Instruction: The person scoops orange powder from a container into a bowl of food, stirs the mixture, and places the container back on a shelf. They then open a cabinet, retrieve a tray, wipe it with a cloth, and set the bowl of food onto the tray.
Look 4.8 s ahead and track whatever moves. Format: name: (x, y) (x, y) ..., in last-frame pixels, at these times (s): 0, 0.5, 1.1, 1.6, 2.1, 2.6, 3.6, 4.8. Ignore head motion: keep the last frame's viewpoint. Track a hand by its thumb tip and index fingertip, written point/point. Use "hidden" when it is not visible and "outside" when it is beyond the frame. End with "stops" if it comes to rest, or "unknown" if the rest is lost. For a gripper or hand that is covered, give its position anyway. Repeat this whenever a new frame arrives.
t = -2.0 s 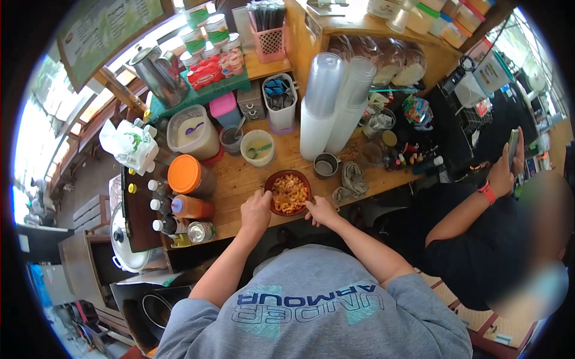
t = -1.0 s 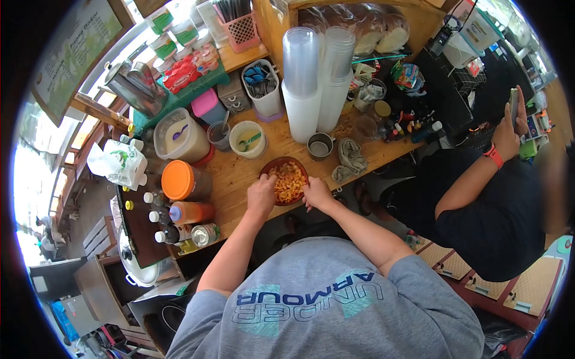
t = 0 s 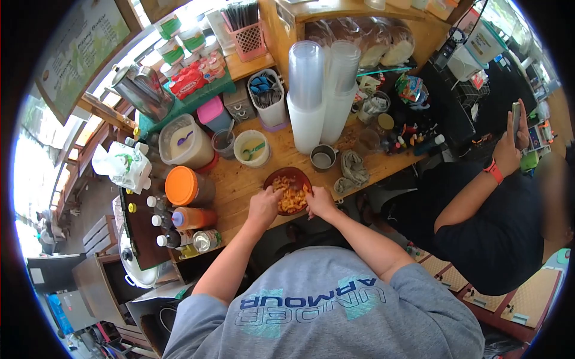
metal spoon: (280, 188) (271, 189) (277, 195) (280, 193) (267, 193) stops
left hand: (275, 196)/(278, 192) (263, 194)/(264, 190) (271, 203)/(272, 202) (269, 200)/(271, 197) (265, 200)/(254, 186) (325, 274)/(320, 265) (312, 223)/(312, 220) (350, 154)/(348, 149)
right hand: (309, 195)/(306, 197) (308, 191)/(307, 192) (307, 195)/(306, 198) (309, 193)/(308, 197) (337, 224)/(329, 213) (354, 225)/(354, 226) (335, 222)/(338, 218) (344, 234)/(349, 231)

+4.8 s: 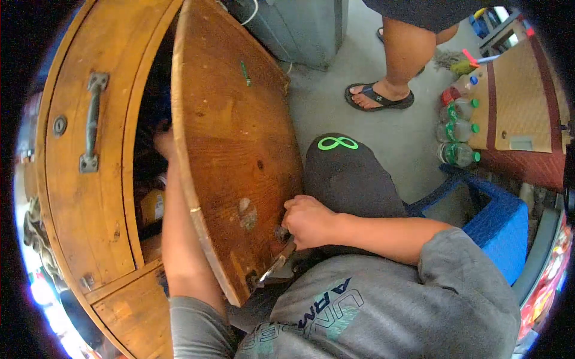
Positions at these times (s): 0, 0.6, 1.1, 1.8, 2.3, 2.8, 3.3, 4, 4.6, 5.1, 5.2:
wooden cabinet door: (235, 153) (232, 147) (232, 145) (233, 145) (235, 138) (242, 136) (232, 133) hidden hidden hidden hidden
mint green tray: hidden hidden hidden hidden hidden (166, 135) (188, 307) hidden hidden hidden hidden
left hand: (173, 121)/(168, 120) (151, 132)/(149, 130) (147, 127)/(144, 126) (145, 122)/(142, 121) (144, 121)/(140, 120) (148, 162)/(149, 158) (181, 324)/(181, 322) unknown
right hand: (293, 247)/(297, 229) (289, 247)/(295, 230) (289, 249)/(294, 230) (290, 249)/(295, 230) (292, 249)/(297, 230) (302, 247)/(305, 228) (264, 241)/(258, 227) (120, 347)/outside unknown

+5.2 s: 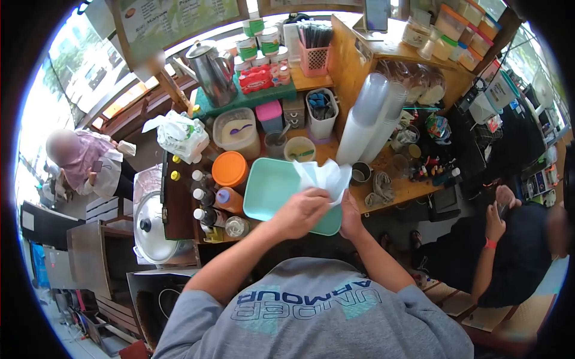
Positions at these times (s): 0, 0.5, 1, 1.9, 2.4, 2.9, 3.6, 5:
mint green tray: (289, 195) (282, 198) (255, 183) (277, 218) (300, 325) outside outside outside
white tissue: (323, 178) (259, 158) (290, 201) (289, 263) (312, 294) hidden hidden hidden
left hand: (326, 211)/(329, 204) (275, 180)/(273, 178) (307, 225)/(302, 224) (299, 279)/(291, 279) (306, 314)/(301, 302) (273, 345)/(283, 337) outside outside
right hand: (345, 187)/(326, 182) (325, 182)/(309, 180) (304, 171)/(291, 169) (307, 238)/(284, 240) (320, 318)/(306, 321) (283, 345)/(273, 344) (273, 339)/(266, 338) outside

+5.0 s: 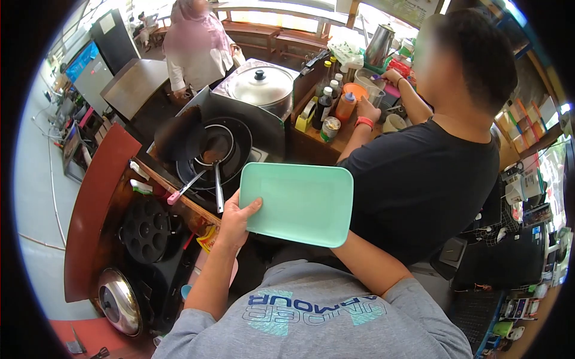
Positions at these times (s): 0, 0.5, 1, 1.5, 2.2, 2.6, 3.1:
red bowl of macaroni: (404, 153) (404, 153) (404, 153) (404, 153) (407, 148) (425, 149) (424, 141)
mint green tray: (296, 204) (266, 191) (307, 195) (370, 196) (375, 144) (396, 137) (396, 137)
white tissue: hidden hidden (265, 166) (325, 198) (338, 165) (356, 156) (390, 111)
left hand: (260, 196)/(257, 185) (234, 192)/(234, 186) (270, 187)/(271, 178) (334, 177)/(325, 177) (340, 148)/(341, 155) (362, 140)/(351, 143) (390, 116)/(384, 109)
right hand: (311, 174)/(283, 172) (304, 181)/(289, 183) (337, 191)/(323, 194) (388, 210)/(379, 208) (400, 171)/(393, 172) (420, 177)/(414, 178) (418, 167)/(415, 174)

